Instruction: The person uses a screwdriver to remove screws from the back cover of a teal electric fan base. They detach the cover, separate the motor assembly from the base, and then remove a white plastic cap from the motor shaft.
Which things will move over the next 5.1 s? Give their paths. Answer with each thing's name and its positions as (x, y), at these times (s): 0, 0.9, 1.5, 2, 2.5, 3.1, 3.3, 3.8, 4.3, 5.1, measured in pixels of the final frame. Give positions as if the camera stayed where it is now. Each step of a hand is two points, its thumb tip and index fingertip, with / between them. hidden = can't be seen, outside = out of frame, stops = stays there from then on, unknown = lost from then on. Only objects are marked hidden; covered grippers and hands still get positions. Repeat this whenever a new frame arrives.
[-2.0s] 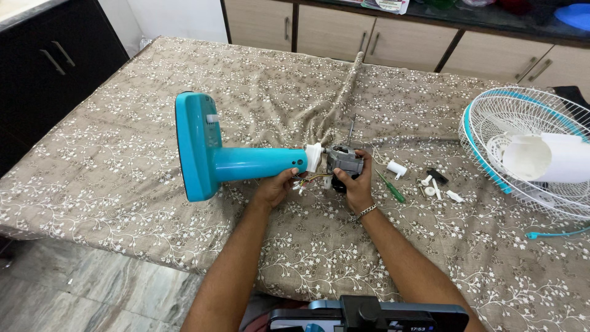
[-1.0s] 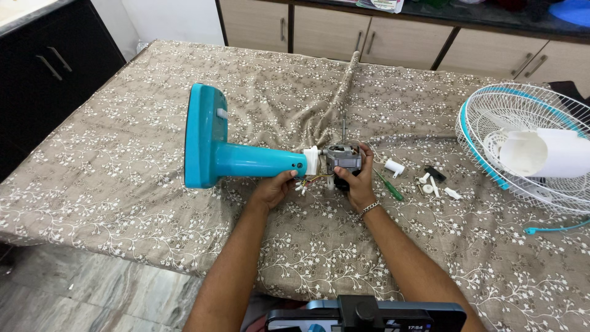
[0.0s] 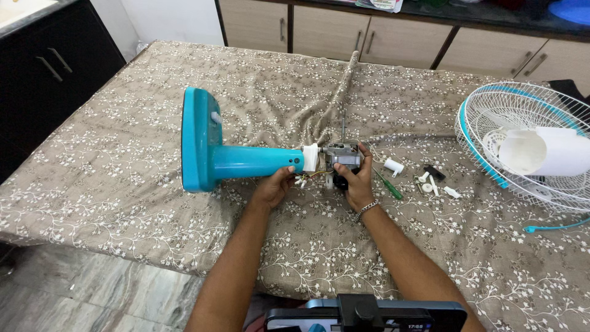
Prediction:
teal fan base with stand: (223, 157) (221, 150) (225, 149) (226, 152) (221, 146) stops
fan motor assembly: (342, 163) (340, 160) (340, 159) (339, 158) (339, 157) (329, 164) (333, 162) (331, 164) (328, 167) (320, 163)
white plastic neck joint: (311, 158) (308, 155) (308, 159) (310, 161) (312, 193) stops
left hand: (292, 168)/(294, 161) (285, 157)/(282, 151) (292, 161)/(294, 168) (283, 174)/(285, 145) (260, 169)/(277, 153) (290, 177)/(305, 154) (327, 203)/(330, 183) (315, 204)/(326, 181) (317, 186)/(334, 149) (312, 179)/(315, 150)
right hand: (338, 166)/(358, 145) (331, 162)/(357, 143) (333, 161)/(354, 141) (328, 168)/(363, 145) (343, 165)/(351, 143) (344, 166)/(343, 148) (343, 164)/(356, 151) (334, 193)/(344, 189) (324, 197)/(329, 192) (333, 182)/(332, 177)

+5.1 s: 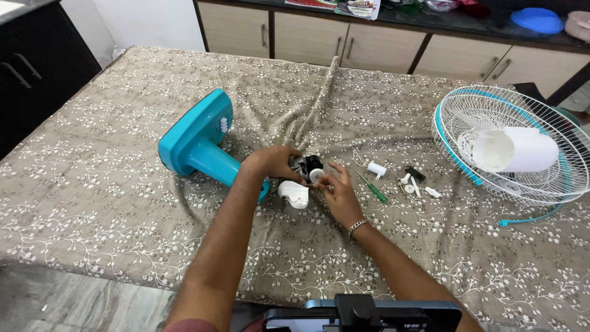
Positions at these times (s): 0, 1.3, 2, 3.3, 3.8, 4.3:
fan motor assembly: (307, 168) (297, 165) (301, 162) (307, 155) (310, 159) (310, 159)
white plastic neck joint: (294, 194) (281, 186) hidden hidden hidden hidden
left hand: (300, 184)/(302, 155) (321, 209)/(313, 197) (302, 174)/(303, 170) (307, 167)/(306, 163) (306, 159)/(305, 161) (305, 162)/(305, 162)
right hand: (320, 186)/(319, 182) (313, 171)/(314, 171) (317, 167)/(322, 166) (315, 176)/(317, 157) (348, 163)/(349, 163) (397, 176)/(399, 170)

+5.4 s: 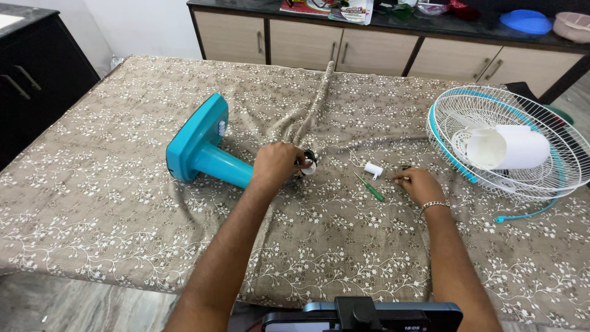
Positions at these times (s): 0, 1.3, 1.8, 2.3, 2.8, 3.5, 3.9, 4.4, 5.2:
right hand: (396, 181)/(395, 177) (404, 179)/(404, 171) (398, 180)/(397, 179) (397, 177)/(395, 176) (385, 178)/(384, 175) (389, 176)/(386, 173) (387, 177)/(386, 174) (382, 161)/(383, 160) (309, 172)/(308, 174)

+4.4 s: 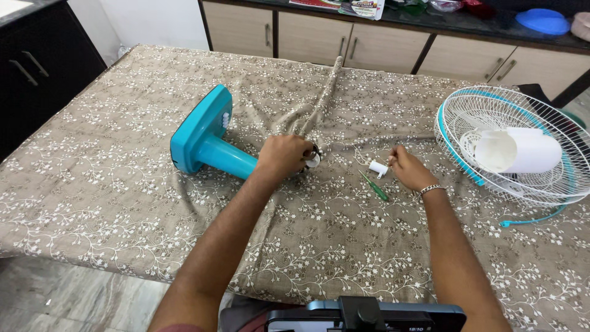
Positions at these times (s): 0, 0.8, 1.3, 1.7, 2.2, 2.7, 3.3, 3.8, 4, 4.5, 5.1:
white plastic neck joint: hidden hidden (280, 177) (277, 175) (271, 166) (271, 166) (280, 178) (286, 177) (288, 179) (289, 184) (286, 185)
left hand: (304, 162)/(306, 156) (305, 159)/(303, 157) (330, 192)/(327, 197) (309, 195)/(296, 195) (276, 186)/(262, 174) (272, 183)/(264, 178) (301, 181)/(301, 180) (308, 172)/(309, 174) (309, 174)/(311, 174) (310, 175)/(314, 172) (303, 176)/(306, 175)
right hand: (390, 159)/(390, 159) (315, 168)/(314, 170) (320, 164)/(315, 168) (321, 164)/(315, 166) (319, 164)/(313, 167) (318, 165)/(312, 168) (317, 169)/(312, 170) (327, 166)/(318, 172) (327, 165)/(325, 162) (326, 164)/(324, 159) (322, 168)/(321, 164)

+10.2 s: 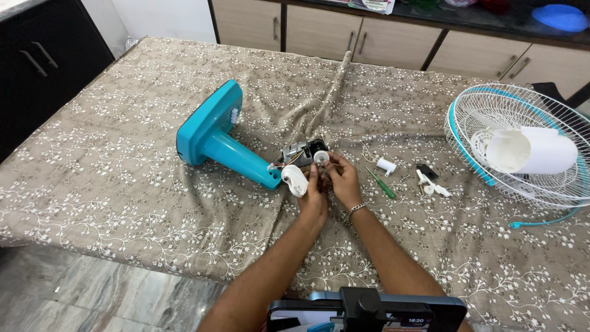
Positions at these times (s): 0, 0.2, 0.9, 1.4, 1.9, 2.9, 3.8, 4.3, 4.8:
green-handled screwdriver: (383, 186) (383, 186) (383, 186) (383, 186) (383, 186) (383, 186) (379, 179) (371, 163) (337, 155)
right hand: (325, 162)/(325, 154) (326, 162)/(325, 155) (326, 163)/(324, 155) (326, 163)/(324, 155) (325, 164)/(324, 153) (326, 163)/(326, 154) (372, 185)/(383, 177) (371, 168)/(373, 166) (336, 158)/(339, 150)

